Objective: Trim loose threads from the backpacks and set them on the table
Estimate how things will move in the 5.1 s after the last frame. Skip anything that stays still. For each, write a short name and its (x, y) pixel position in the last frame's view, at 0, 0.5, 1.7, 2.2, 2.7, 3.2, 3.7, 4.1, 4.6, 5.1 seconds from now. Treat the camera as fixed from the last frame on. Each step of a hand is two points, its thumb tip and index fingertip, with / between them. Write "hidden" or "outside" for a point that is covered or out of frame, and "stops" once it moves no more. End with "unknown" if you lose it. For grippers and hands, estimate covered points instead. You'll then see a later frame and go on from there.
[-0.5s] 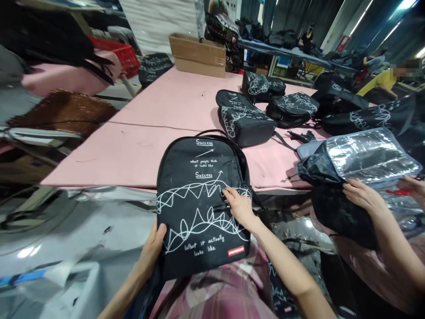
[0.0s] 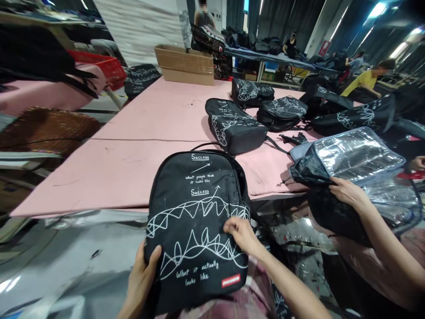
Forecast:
black backpack with white print: (198, 229) (203, 223) hidden (195, 177) (191, 229) (196, 238) (198, 234) (199, 240) (200, 234) (203, 235)
small black thread snips: (244, 196) (258, 181) hidden hidden hidden hidden hidden hidden (251, 182) (265, 167)
left hand: (157, 244)/(150, 236) (237, 214)/(232, 199) unknown
right hand: (229, 229)/(224, 234) (259, 184)/(259, 179) unknown

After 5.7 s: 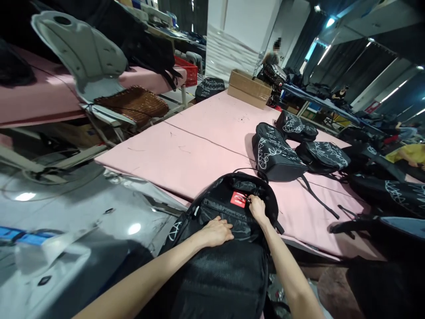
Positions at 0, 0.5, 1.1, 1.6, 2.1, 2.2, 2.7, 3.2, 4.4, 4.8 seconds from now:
black backpack with white print: (222, 248) (220, 257) (225, 259) (224, 260) (225, 261) (225, 263) (228, 247) (231, 235) (218, 258) (217, 256)
small black thread snips: (248, 200) (217, 200) hidden hidden (288, 267) (286, 277) (281, 263) (293, 259) outside outside
left hand: (231, 238)/(229, 241) (233, 238)/(230, 239) (210, 238)/(221, 224) (214, 238)/(223, 224) (215, 237)/(223, 223) (219, 232)/(224, 225) (271, 280)/(277, 283) (281, 254)/(277, 254) (192, 216)/(187, 214) (210, 188)/(204, 191)
right hand: (249, 203)/(245, 202) (217, 201)/(215, 197) (233, 215)/(232, 216) (233, 214)/(231, 214) (282, 260)/(281, 252) (275, 268)/(275, 258) (276, 259)/(274, 256) (286, 254)/(281, 251) outside outside/(180, 309)

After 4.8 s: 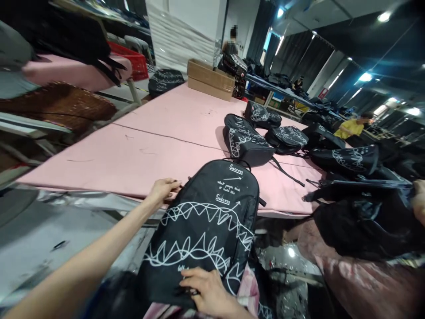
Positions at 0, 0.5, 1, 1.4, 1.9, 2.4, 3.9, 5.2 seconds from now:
black backpack with white print: (206, 235) (213, 225) (203, 212) (227, 208) (222, 216) (223, 241) stops
small black thread snips: (193, 292) (212, 269) (233, 245) (250, 224) (242, 230) (247, 246) (251, 294) hidden
left hand: (188, 180)/(182, 184) (182, 200)/(176, 209) (219, 171)/(211, 188) (230, 221)/(239, 209) (225, 225)/(235, 193) (226, 219)/(235, 202) (212, 273)/(222, 275) (222, 193)/(215, 198)

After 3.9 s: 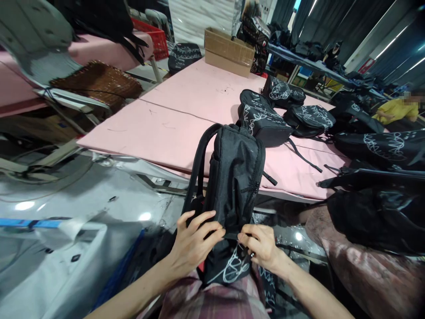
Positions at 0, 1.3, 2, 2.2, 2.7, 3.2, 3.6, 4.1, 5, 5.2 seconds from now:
small black thread snips: (251, 253) hidden (296, 175) (286, 197) (272, 213) (250, 239) (241, 265) (255, 211) (257, 237) (251, 258)
left hand: (217, 230)/(226, 233) (228, 159)/(221, 164) (249, 216)/(247, 199) (239, 213)/(245, 204) unknown
right hand: (247, 240)/(238, 240) (242, 161)/(238, 161) (288, 174)/(289, 169) (278, 194)/(275, 195) unknown

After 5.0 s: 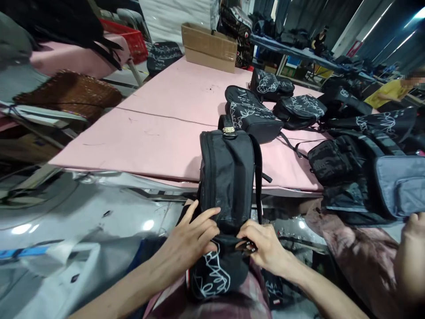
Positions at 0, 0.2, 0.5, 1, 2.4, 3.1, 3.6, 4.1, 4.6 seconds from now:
black backpack with white print: (224, 211) (222, 208) (223, 209) (229, 210) (233, 212) (235, 214) (233, 215) (232, 213) (229, 213)
small black thread snips: (247, 245) (242, 269) (245, 268) (249, 267) (255, 265) (255, 264) (253, 265) (247, 265) (250, 270)
left hand: (218, 240)/(217, 239) (209, 246)/(213, 252) (212, 245)/(214, 251) (233, 238)/(234, 239) (236, 229)/(239, 233) (178, 206)/(179, 214) (174, 209)/(157, 217) (194, 214)/(204, 217) (238, 229)/(236, 238)
right hand: (243, 242)/(238, 242) (239, 253)/(235, 255) (238, 252)/(237, 256) (242, 245)/(239, 248) (249, 244)/(244, 246) (251, 243)/(244, 244) (248, 243)/(242, 244) (243, 244)/(237, 244) (243, 245)/(239, 246)

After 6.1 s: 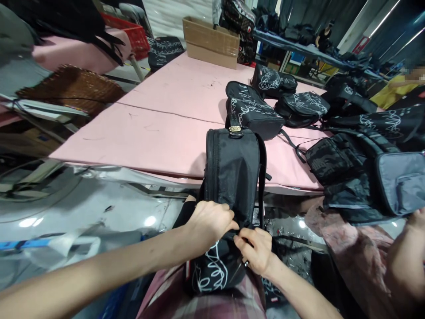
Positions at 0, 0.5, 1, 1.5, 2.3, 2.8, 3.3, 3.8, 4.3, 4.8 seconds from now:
black backpack with white print: (227, 208) (228, 208) (229, 208) (228, 212) (250, 195) (227, 162) (218, 163) (204, 176) (226, 175) (218, 154)
small black thread snips: (244, 263) (244, 261) (253, 260) (245, 245) (283, 251) (271, 162) (313, 118) (312, 159) (314, 123) (316, 84)
left hand: (234, 224)/(227, 226) (235, 226)/(230, 232) (228, 205)/(228, 216) (176, 200)/(182, 186) (229, 154)/(222, 162) (218, 143)/(208, 112) (246, 115)/(252, 111) unknown
right hand: (241, 240)/(235, 241) (241, 239)/(236, 241) (247, 242)/(237, 236) (239, 226)/(234, 224) (263, 238)/(271, 223) (279, 150)/(270, 126) (280, 105)/(269, 114) (268, 134)/(258, 141) (310, 109)/(301, 108) (309, 78)/(307, 88)

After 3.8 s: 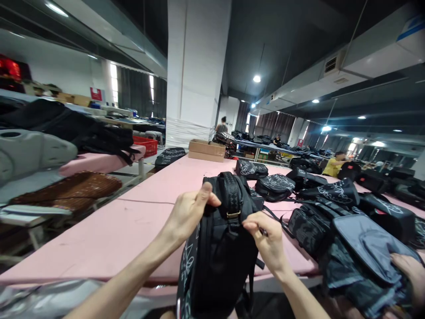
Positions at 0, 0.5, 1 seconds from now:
black backpack with white print: (220, 248) (227, 249) (218, 238)
small black thread snips: (263, 232) (266, 212) (265, 191)
left hand: (215, 186)/(218, 207) (250, 194)/(248, 203) (221, 172)/(219, 172)
right hand: (244, 224)/(241, 227) (263, 205)/(259, 205) (261, 189)/(262, 192)

